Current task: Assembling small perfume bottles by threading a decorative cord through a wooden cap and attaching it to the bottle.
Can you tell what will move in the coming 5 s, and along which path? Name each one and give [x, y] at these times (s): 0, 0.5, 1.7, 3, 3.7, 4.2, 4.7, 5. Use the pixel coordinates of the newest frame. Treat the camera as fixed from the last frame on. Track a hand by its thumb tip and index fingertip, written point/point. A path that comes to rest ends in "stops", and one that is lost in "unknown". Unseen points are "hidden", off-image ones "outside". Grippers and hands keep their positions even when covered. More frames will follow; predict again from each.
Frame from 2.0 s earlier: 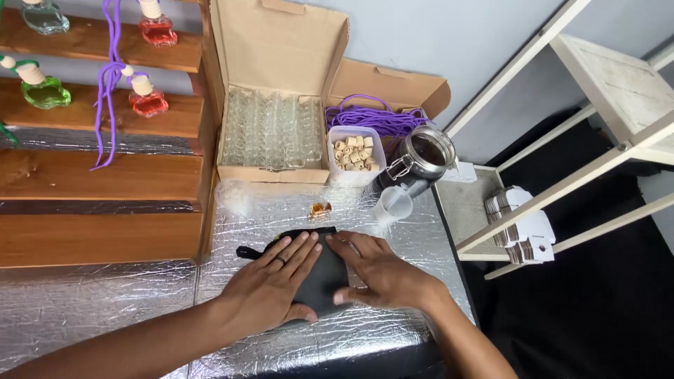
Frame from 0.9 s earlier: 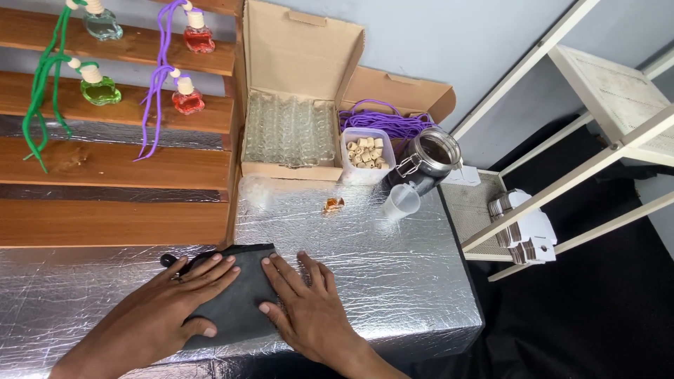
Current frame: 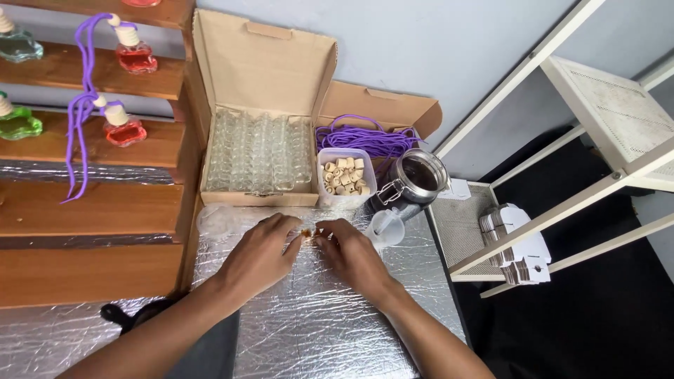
small amber perfume bottle: [309, 234] [304, 232] [296, 219] [309, 236] [314, 250] [295, 217] [307, 230] [318, 260]
left hand: [302, 241]/[301, 229] [296, 242]/[298, 232] [290, 224]/[296, 199] [300, 239]/[316, 214] [306, 253]/[325, 232] [288, 223]/[298, 198] [299, 234]/[313, 210] [309, 259]/[330, 241]
right hand: [319, 242]/[314, 227] [316, 239]/[313, 228] [341, 222]/[328, 218] [335, 170]/[337, 168] [333, 169]/[342, 168] [332, 168]/[340, 168] [336, 161]/[338, 162] [339, 186]/[339, 185]

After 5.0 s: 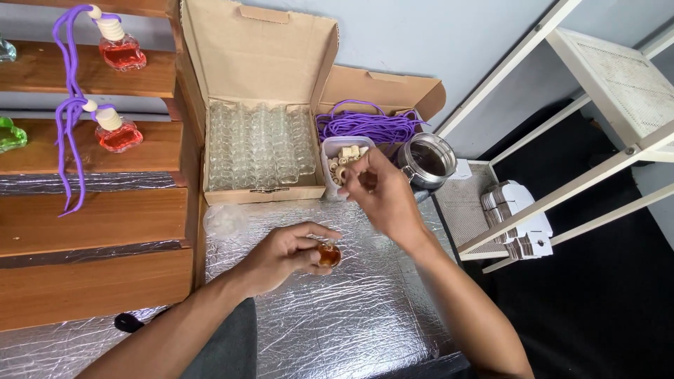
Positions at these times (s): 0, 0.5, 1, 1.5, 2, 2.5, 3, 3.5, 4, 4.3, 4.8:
small amber perfume bottle: [327, 255] [316, 235] [300, 213] [298, 210] [304, 214] [321, 239] [327, 248] [325, 249] [321, 239] [332, 268] [332, 294]
wooden bottle cap: [343, 177] [349, 216] [350, 223] [351, 224] [348, 227] [353, 226] [352, 228] [353, 228] stops
left hand: [320, 256]/[339, 236] [309, 238]/[324, 214] [298, 221]/[300, 195] [294, 216]/[298, 194] [299, 219]/[304, 195] [316, 244]/[330, 223] [323, 250]/[336, 235] [321, 252]/[334, 236] [318, 242]/[329, 223] [329, 266]/[346, 255] [329, 289]/[348, 282]
right hand: [347, 180]/[346, 178] [354, 228]/[349, 206] [354, 238]/[350, 214] [353, 239]/[351, 214] [352, 245]/[353, 214] [352, 243]/[351, 221] [356, 242]/[353, 219] [354, 243]/[352, 224] [356, 239]/[355, 217] [355, 238]/[355, 215] [360, 235]/[352, 216]

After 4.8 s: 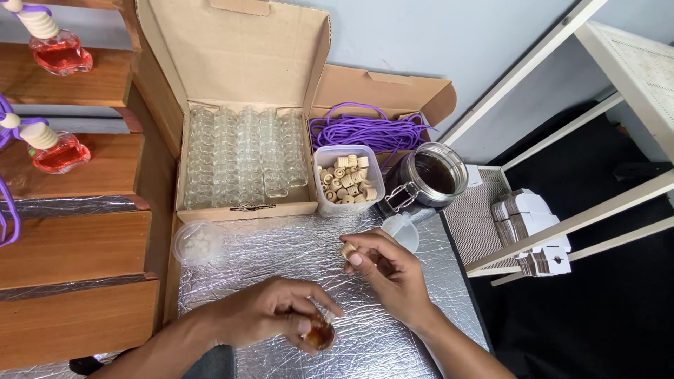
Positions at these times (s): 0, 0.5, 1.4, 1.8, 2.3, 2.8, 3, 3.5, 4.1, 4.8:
small amber perfume bottle: [319, 333] [322, 323] [303, 250] [304, 246] [302, 243] [324, 307] [312, 264] [310, 268] [318, 287] [317, 293]
wooden bottle cap: [349, 251] [331, 256] [323, 267] stops
left hand: [315, 328]/[339, 317] [316, 322]/[340, 308] [296, 259]/[304, 224] [297, 257]/[304, 239] [295, 252]/[300, 233] [315, 307]/[326, 296] [301, 272]/[312, 256] [302, 275]/[313, 260] [307, 292]/[315, 279] [310, 297]/[319, 286]
right hand: [354, 261]/[345, 240] [332, 272]/[327, 257] [336, 266]/[325, 251] [329, 270]/[319, 247] [331, 256]/[322, 244] [331, 254]/[320, 246] [341, 254]/[329, 244] [387, 214]/[374, 208] [329, 133]/[327, 137] [329, 133]/[329, 140]

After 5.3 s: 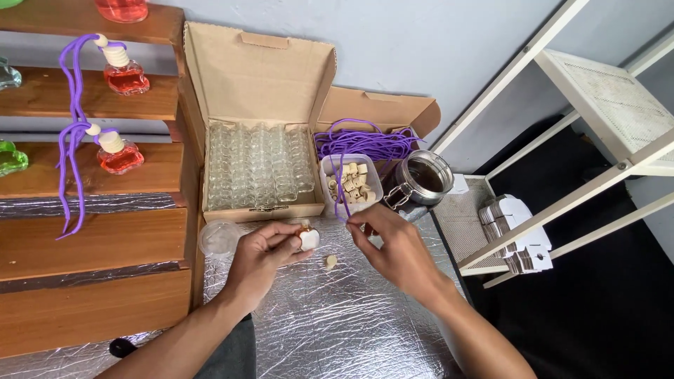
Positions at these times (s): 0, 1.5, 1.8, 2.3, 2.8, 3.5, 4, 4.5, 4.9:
small amber perfume bottle: [306, 239] [333, 305] [312, 241] [310, 237] [321, 249] [310, 236] [302, 230] [303, 239] [304, 236]
purple cord: [341, 189] [333, 337] [332, 308] stops
left hand: [298, 241]/[304, 228] [325, 302]/[333, 299] [305, 248]/[311, 232] [299, 246]/[305, 225] [312, 256]/[321, 243] [302, 244]/[308, 226] [301, 244]/[300, 224] [290, 249]/[300, 229] [293, 251]/[300, 228]
right hand: [349, 235]/[346, 228] [341, 282]/[346, 278] [346, 261]/[341, 257] [347, 259]/[337, 257] [346, 259]/[338, 260] [344, 258]/[336, 257] [343, 258]/[336, 257] [341, 258]/[335, 259] [333, 274]/[334, 259]

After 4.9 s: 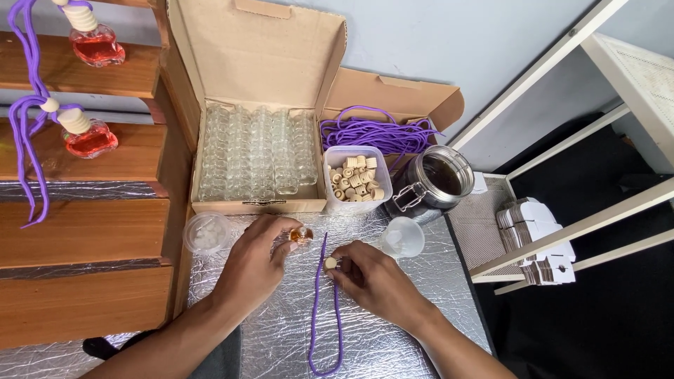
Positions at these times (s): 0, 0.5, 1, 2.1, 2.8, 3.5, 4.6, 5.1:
wooden bottle cap: [331, 263] [333, 260] [328, 268] [319, 256] [318, 261] [316, 265] stops
left hand: [289, 250]/[298, 226] [302, 254]/[308, 242] [321, 281]/[325, 261] [309, 265]/[323, 247] [322, 280]/[322, 257] [323, 285]/[318, 264] stops
right hand: [330, 279]/[332, 262] [334, 278]/[332, 257] [335, 281]/[331, 262] [325, 282]/[323, 274] [333, 271]/[334, 266] stops

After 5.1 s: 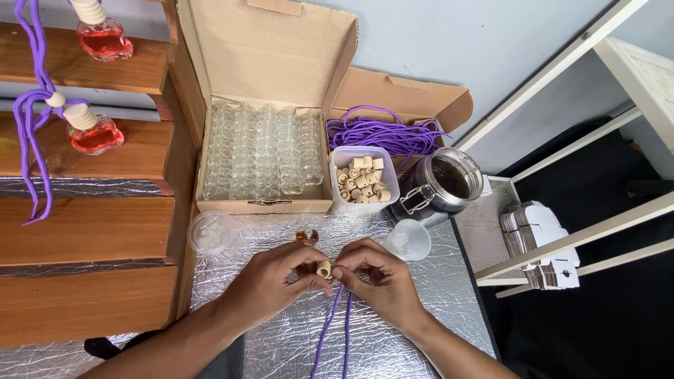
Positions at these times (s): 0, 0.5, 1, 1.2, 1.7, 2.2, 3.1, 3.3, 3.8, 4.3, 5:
wooden bottle cap: [324, 270] [323, 270] [324, 272] [323, 272] [323, 270] [322, 267] [330, 267] [329, 269] [333, 267] stops
left hand: [326, 289]/[324, 267] [327, 290]/[324, 268] [329, 292]/[324, 276] [328, 292]/[323, 274] [327, 291]/[325, 271] [323, 289]/[320, 270] [322, 267]/[323, 268] [321, 269]/[323, 267] [320, 267]/[320, 267] [324, 270]/[329, 265] [325, 274]/[329, 266]
right hand: [337, 278]/[334, 270] [335, 281]/[335, 274] [337, 280]/[338, 276] [337, 282]/[338, 276] [335, 278]/[334, 267] [332, 282]/[332, 261] [334, 283]/[332, 258] [331, 288]/[330, 261] [334, 282]/[332, 258] [337, 279]/[334, 254] [336, 280]/[336, 260]

